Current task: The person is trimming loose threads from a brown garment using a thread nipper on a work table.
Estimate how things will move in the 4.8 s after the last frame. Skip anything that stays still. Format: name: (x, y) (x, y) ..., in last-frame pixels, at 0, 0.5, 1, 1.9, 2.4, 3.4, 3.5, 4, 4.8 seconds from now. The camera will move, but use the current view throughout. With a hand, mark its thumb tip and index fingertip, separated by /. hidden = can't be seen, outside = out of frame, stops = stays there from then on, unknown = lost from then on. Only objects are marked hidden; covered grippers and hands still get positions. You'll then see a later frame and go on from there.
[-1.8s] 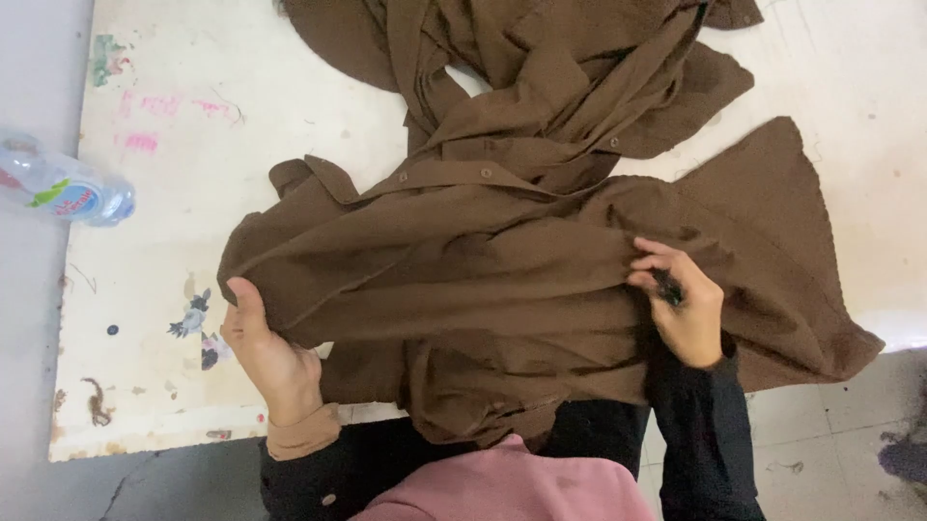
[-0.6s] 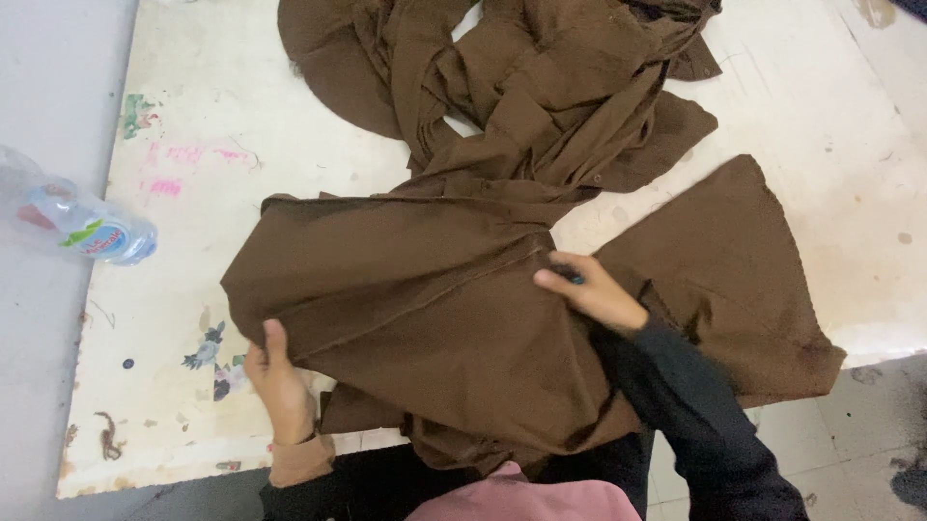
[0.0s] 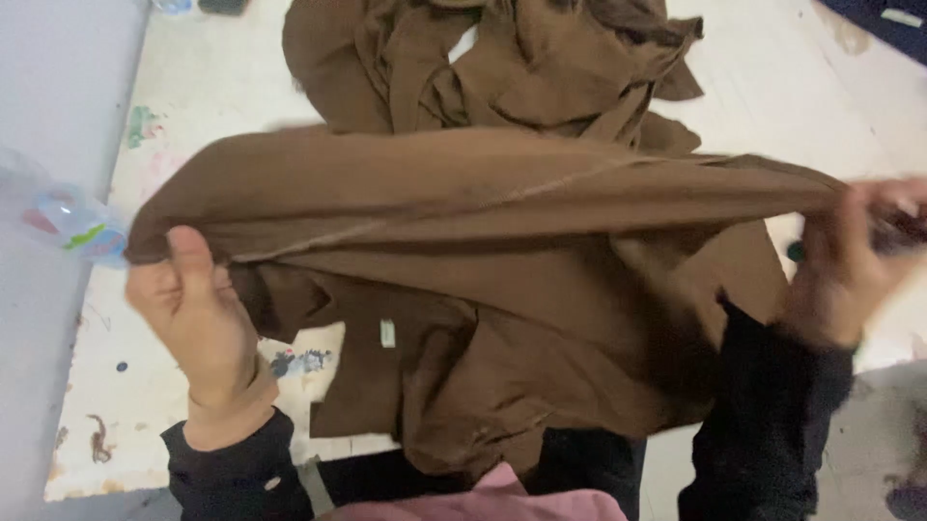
brown button-up shirt: (500, 282) (486, 317) (484, 326) (509, 353) (503, 360) (526, 325) (527, 323) (528, 326) (526, 336)
black and teal thread nipper: (895, 232) (765, 364) (598, 304) (773, 364) (613, 298) (608, 157) (589, 200) (566, 260) (578, 267)
left hand: (182, 228)/(205, 303) (222, 333)/(212, 332) (344, 330)/(279, 303) (365, 421)/(373, 391) (362, 290)/(363, 282) (447, 230)/(441, 242) (453, 235)/(451, 250) (451, 219)/(449, 240) (456, 235)/(469, 232)
right hand: (849, 179)/(874, 211) (723, 343)/(716, 323) (597, 306)/(595, 272) (749, 347)/(748, 331) (577, 287)/(565, 250) (561, 146)/(559, 127) (525, 185)/(517, 172) (530, 216)/(524, 222) (513, 253)/(519, 233)

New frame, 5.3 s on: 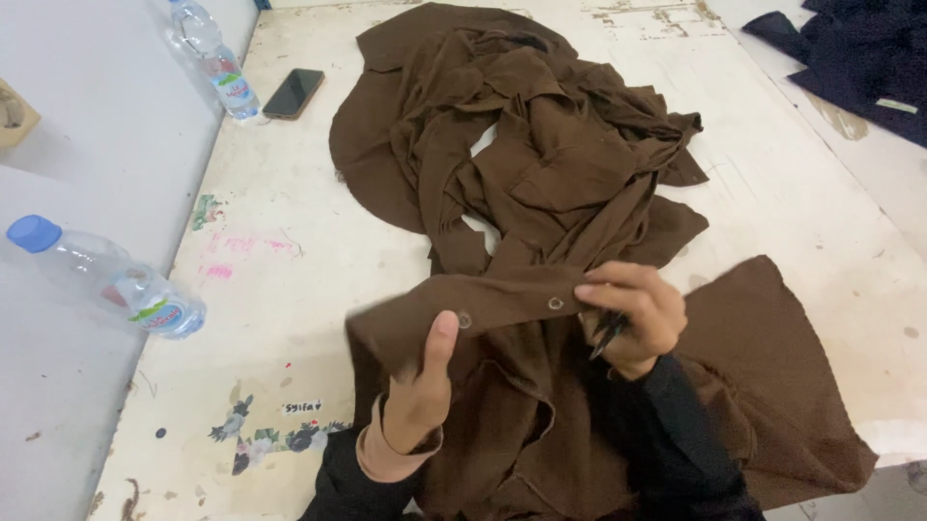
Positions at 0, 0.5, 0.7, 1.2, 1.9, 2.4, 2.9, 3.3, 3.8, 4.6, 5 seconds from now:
black and teal thread nipper: (605, 331) (590, 344) (561, 316) (548, 325) (548, 353) (569, 312) (543, 325) (572, 309) (568, 321) (560, 314) (585, 324)
left hand: (453, 315)/(479, 303) (468, 308)/(472, 322) (473, 316)/(476, 331) (483, 327)/(492, 328) (481, 301)/(511, 350) (474, 329)/(484, 338) (483, 335)/(494, 329) (444, 338)/(437, 320) (373, 281)/(382, 336) (476, 320)/(480, 306) (431, 330)/(410, 322)
right hand: (572, 296)/(585, 291) (536, 377)/(544, 324) (540, 328)/(557, 285) (524, 337)/(528, 319) (547, 342)/(526, 313) (544, 330)/(556, 300) (535, 342)/(531, 322) (542, 285)/(532, 286) (530, 291)/(524, 280) (535, 335)/(544, 304) (548, 292)/(552, 287)

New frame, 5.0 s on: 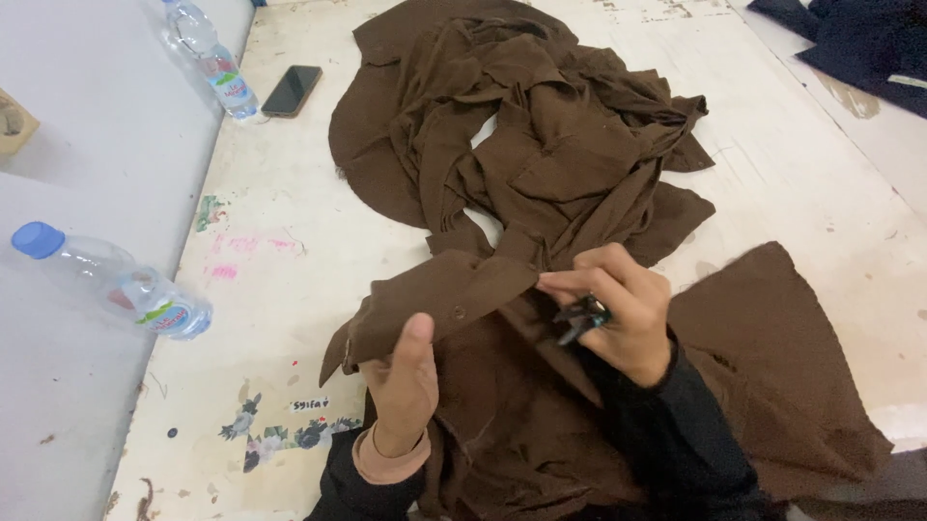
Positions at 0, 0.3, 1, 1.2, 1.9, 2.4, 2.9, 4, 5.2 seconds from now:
brown button-up shirt: (529, 405) (530, 404) (539, 414) (542, 415) (538, 415) (533, 403) (517, 401) (529, 424) (523, 412)
black and teal thread nipper: (582, 318) (566, 314) (583, 316) (575, 309) (560, 323) (584, 324) (582, 303) (523, 337) (540, 313)
left hand: (429, 327)/(408, 320) (410, 308)/(435, 287) (479, 326)/(484, 313) (485, 333)/(483, 316) (485, 334)/(484, 313) (441, 300)/(448, 276) (364, 281)/(396, 301) (471, 323)/(479, 309) (479, 318)/(486, 331)
right hand: (544, 287)/(548, 281) (545, 282)/(532, 281) (555, 344)/(564, 295) (550, 323)/(555, 298) (539, 330)/(536, 315) (536, 306)/(537, 291) (528, 308)/(530, 296) (518, 344)/(518, 330) (522, 323)/(522, 301)

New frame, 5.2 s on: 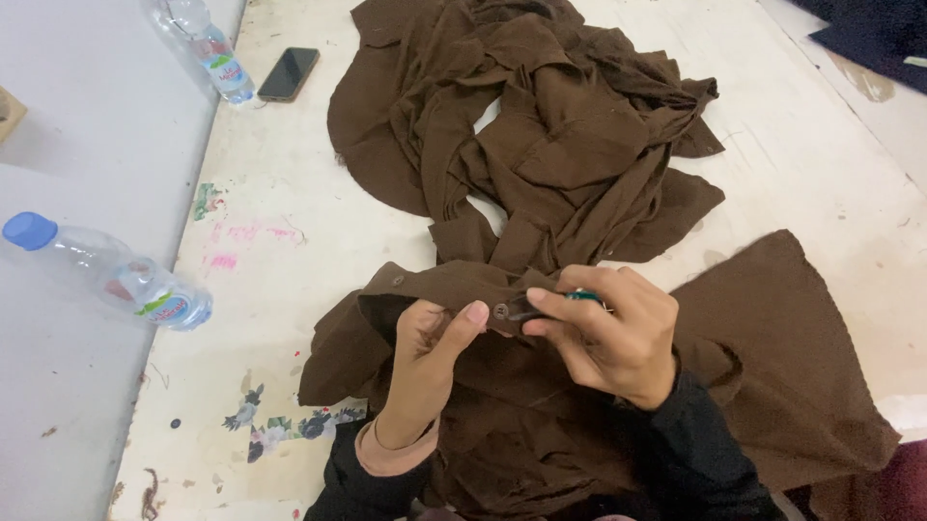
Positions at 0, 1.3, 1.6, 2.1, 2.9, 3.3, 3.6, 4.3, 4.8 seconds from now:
black and teal thread nipper: (547, 304) (580, 378) (594, 368) (595, 375) (565, 323) (557, 326) (555, 329) stops
left hand: (483, 309)/(491, 322) (453, 289)/(469, 268) (479, 337)/(473, 367) (474, 337)/(498, 339) (464, 346)/(468, 342) stops
right hand: (529, 315)/(529, 293) (529, 374)/(523, 332) (548, 326)/(535, 322) (552, 345)/(537, 354) (527, 336)/(545, 314) (522, 335)/(530, 319) (522, 340)/(529, 322) stops

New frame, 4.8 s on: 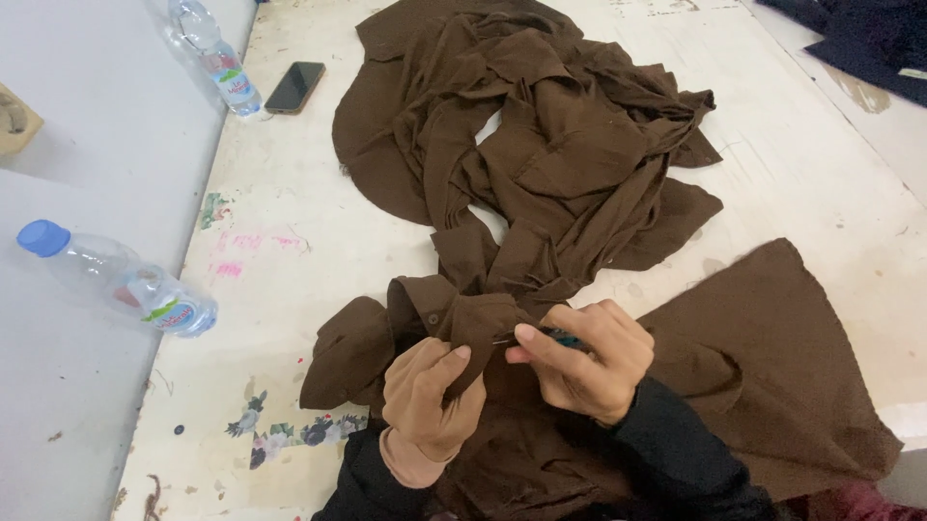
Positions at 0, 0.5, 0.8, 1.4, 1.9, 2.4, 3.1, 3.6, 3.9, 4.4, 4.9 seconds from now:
brown button-up shirt: (529, 423) (530, 422) (530, 422) (536, 424) (534, 414) (539, 413) (541, 417) (539, 417) (534, 413) (528, 415) (520, 402)
black and teal thread nipper: (547, 337) (549, 332) (549, 338) (562, 356) (575, 327) (621, 297) (562, 316) (601, 323) (587, 309) (616, 285) (576, 297)
left hand: (464, 349)/(469, 353) (461, 347)/(459, 351) (465, 348)/(466, 352) (499, 347)/(501, 339) (512, 326)/(524, 324) (515, 324)/(527, 316) (512, 329)/(520, 318) (510, 331)/(515, 331) (492, 322)/(465, 367) (479, 306)/(462, 342) (390, 282)/(414, 289)
right hand: (513, 344)/(525, 328) (515, 338)/(528, 325) (512, 347)/(523, 331) (522, 324)/(519, 325) (516, 321)/(520, 292) (583, 293)/(571, 278) (541, 325)/(541, 302) (555, 346)/(559, 304) (547, 290)/(545, 302) (573, 297)/(556, 279) (521, 303)/(528, 302)

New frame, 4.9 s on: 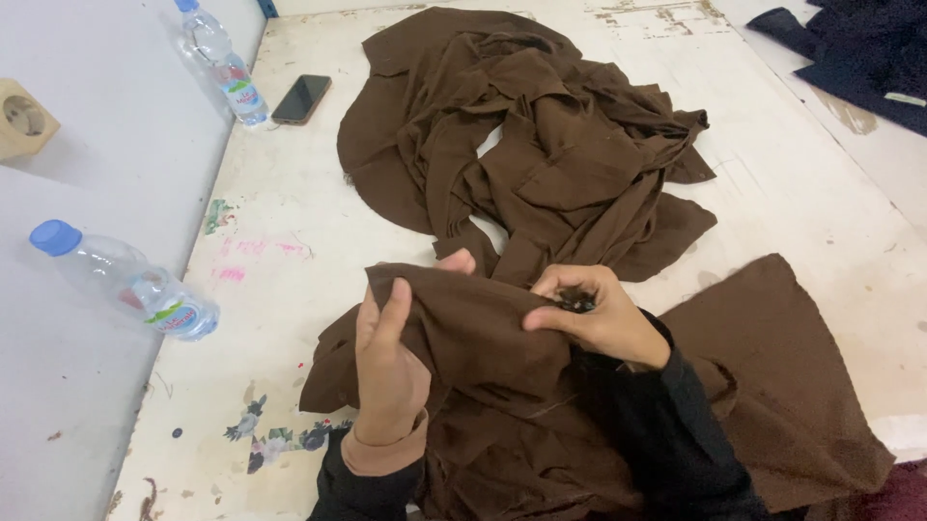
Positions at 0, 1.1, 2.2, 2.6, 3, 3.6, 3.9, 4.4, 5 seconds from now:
brown button-up shirt: (521, 398) (524, 404) (562, 392) (573, 389) (564, 391) (569, 397) (564, 391) (537, 383) (534, 382)
black and teal thread nipper: (575, 300) (580, 306) (643, 275) (729, 260) (708, 279) (626, 308) (607, 302) (615, 276) (630, 288)
left hand: (399, 280)/(422, 287) (428, 273)/(470, 305) (488, 309)/(483, 337) (466, 284)/(470, 298) (467, 275)/(463, 289) (437, 254)/(461, 291) (479, 262)/(491, 302) (441, 291)/(428, 305) (465, 263)/(464, 305)
right hand: (522, 305)/(529, 304) (528, 330)/(527, 319) (615, 239)/(612, 250) (676, 260)/(677, 267) (652, 274)/(665, 303) (576, 308)/(571, 323) (558, 312)/(559, 317) (575, 276)/(576, 275) (580, 282)/(575, 291)

